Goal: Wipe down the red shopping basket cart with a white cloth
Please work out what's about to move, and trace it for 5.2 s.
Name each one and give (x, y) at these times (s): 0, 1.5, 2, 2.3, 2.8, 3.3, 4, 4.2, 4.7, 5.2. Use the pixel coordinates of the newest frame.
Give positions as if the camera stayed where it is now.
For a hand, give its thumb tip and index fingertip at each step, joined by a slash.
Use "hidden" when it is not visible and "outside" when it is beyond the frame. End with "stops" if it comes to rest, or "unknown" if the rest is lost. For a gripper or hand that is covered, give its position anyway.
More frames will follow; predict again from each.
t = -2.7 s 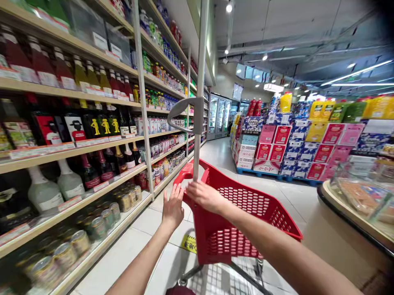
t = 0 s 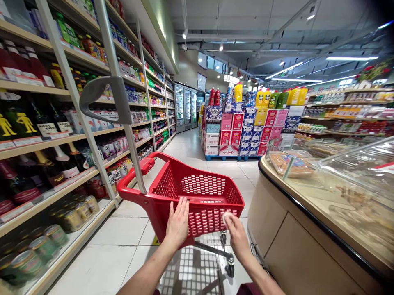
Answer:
white cloth: (227, 217) hidden (205, 206) (201, 204) (195, 202) (196, 200) (184, 199) (194, 199) (169, 196) (135, 157)
left hand: (184, 220)/(190, 201) (187, 225)/(191, 204) (185, 224)/(189, 204) (174, 220)/(177, 201) (174, 222)/(178, 202) (169, 221)/(173, 200) (164, 212)/(166, 193) (150, 212)/(153, 192) (131, 212)/(137, 190) (130, 214)/(136, 191)

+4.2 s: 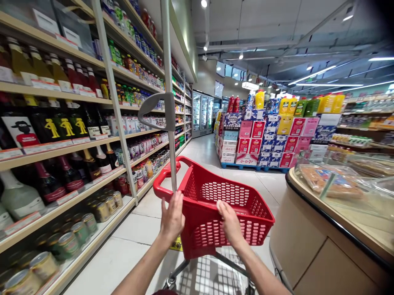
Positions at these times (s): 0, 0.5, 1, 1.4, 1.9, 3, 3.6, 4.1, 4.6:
white cloth: (219, 205) (196, 198) (172, 158) (171, 152) (178, 206) (227, 225) (241, 211) (256, 232) (266, 227)
left hand: (179, 211)/(182, 192) (163, 209)/(168, 189) (162, 210)/(167, 190) (161, 212)/(167, 190) (162, 212)/(167, 191) (198, 218)/(202, 200) (210, 220)/(214, 203) (210, 221)/(215, 204) (209, 223)/(215, 204)
right hand: (225, 216)/(215, 202) (200, 207)/(191, 197) (174, 174)/(164, 166) (176, 164)/(165, 157) (184, 221)/(177, 212) (230, 231)/(222, 222) (246, 228)/(238, 219) (260, 233)/(251, 225) (273, 236)/(264, 227)

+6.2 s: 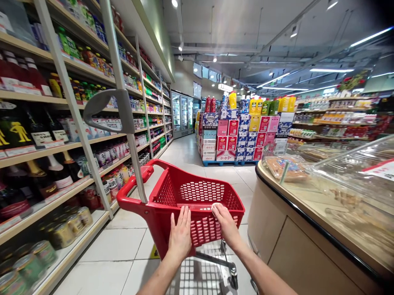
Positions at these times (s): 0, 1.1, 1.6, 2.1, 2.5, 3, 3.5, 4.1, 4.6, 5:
red shopping cart: (187, 210) (191, 211) (190, 214) (190, 221) (192, 225) (196, 246) (192, 241) (199, 244) stops
white cloth: (215, 208) (206, 209) (189, 210) (180, 210) (169, 209) (192, 208) (212, 227) (229, 217) (224, 216) (223, 213)
left hand: (187, 232)/(191, 211) (191, 235)/(192, 213) (174, 230)/(175, 209) (141, 216)/(144, 202) (151, 222)/(150, 209) (183, 247)/(185, 227) (188, 235)/(185, 215) (186, 245)/(186, 215) (182, 249)/(185, 217) (183, 253)/(185, 219)
right hand: (226, 214)/(221, 206) (210, 217)/(204, 205) (198, 217)/(192, 206) unknown

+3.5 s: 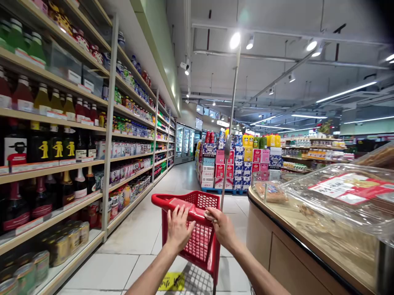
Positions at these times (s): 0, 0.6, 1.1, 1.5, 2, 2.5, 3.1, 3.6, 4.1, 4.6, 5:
white cloth: (208, 214) (219, 209) (216, 208) (216, 208) (203, 213) (184, 214) (185, 218) (176, 214) (170, 210) (196, 215) (208, 219)
left hand: (192, 221)/(190, 209) (190, 229)/(191, 209) (187, 232)/(190, 209) (188, 234)/(190, 211) (197, 214)/(201, 206) (186, 217)/(190, 209) (177, 220)/(182, 210) (175, 217)/(179, 209) (175, 212)/(180, 205) (191, 214)/(196, 208) (200, 215)/(205, 209)
right hand: (217, 220)/(207, 210) (217, 216)/(210, 206) (216, 214)/(209, 204) (218, 215)/(211, 204) (214, 215)/(213, 204) (211, 222)/(208, 211) (212, 224)/(209, 213) (213, 224)/(210, 212) (218, 216)/(216, 206) (221, 216)/(220, 205) (222, 216)/(221, 204)

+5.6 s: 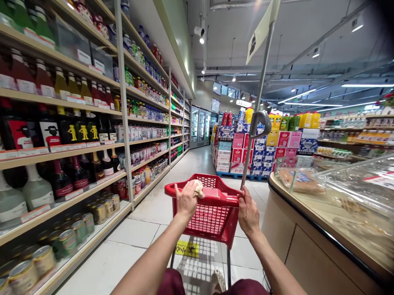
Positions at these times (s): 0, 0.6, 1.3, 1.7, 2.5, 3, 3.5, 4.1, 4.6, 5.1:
white cloth: (198, 189) (221, 200) (210, 195) (198, 195) (206, 205) (214, 193) (242, 198) (223, 196) (235, 197) (242, 197)
left hand: (205, 194)/(211, 188) (212, 200)/(217, 193) (200, 194)/(207, 187) (191, 198)/(198, 190) (200, 207)/(205, 197) (214, 205)/(216, 191) (201, 210)/(200, 193) (202, 209)/(203, 196) stops
right hand: (240, 200)/(242, 187) (241, 203)/(242, 189) (241, 196)/(238, 188) (245, 198)/(241, 191) (242, 202)/(240, 191) (218, 203)/(216, 189) (235, 203)/(232, 195) (235, 207)/(229, 197) (242, 210)/(236, 200) (238, 208)/(233, 197)

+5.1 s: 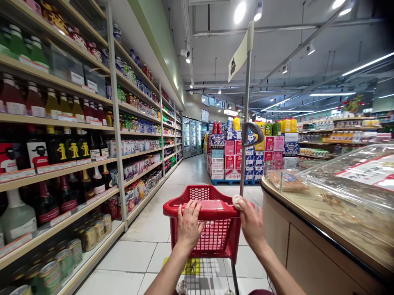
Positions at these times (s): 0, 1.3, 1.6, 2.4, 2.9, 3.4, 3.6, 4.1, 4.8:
red shopping cart: (206, 220) (204, 222) (204, 222) (196, 210) (191, 207) (194, 216) (194, 218) (199, 219) (202, 214)
white cloth: (237, 201) (225, 202) (232, 203) (208, 196) (221, 198) (226, 198) (230, 196) (233, 199) (237, 195)
left hand: (201, 217)/(202, 203) (201, 219)/(199, 203) (193, 216)/(189, 202) (202, 208)/(195, 201) (212, 211)/(206, 200) (203, 227)/(202, 208) (198, 229)/(197, 210) (199, 234)/(198, 213) (205, 229)/(204, 209)
right hand: (235, 212)/(230, 202) (230, 212)/(225, 202) (233, 213)/(227, 203) (216, 201)/(209, 195) (229, 201)/(222, 196) (232, 204)/(225, 199) (234, 204)/(226, 198) (235, 209)/(228, 201) (238, 206)/(230, 199)

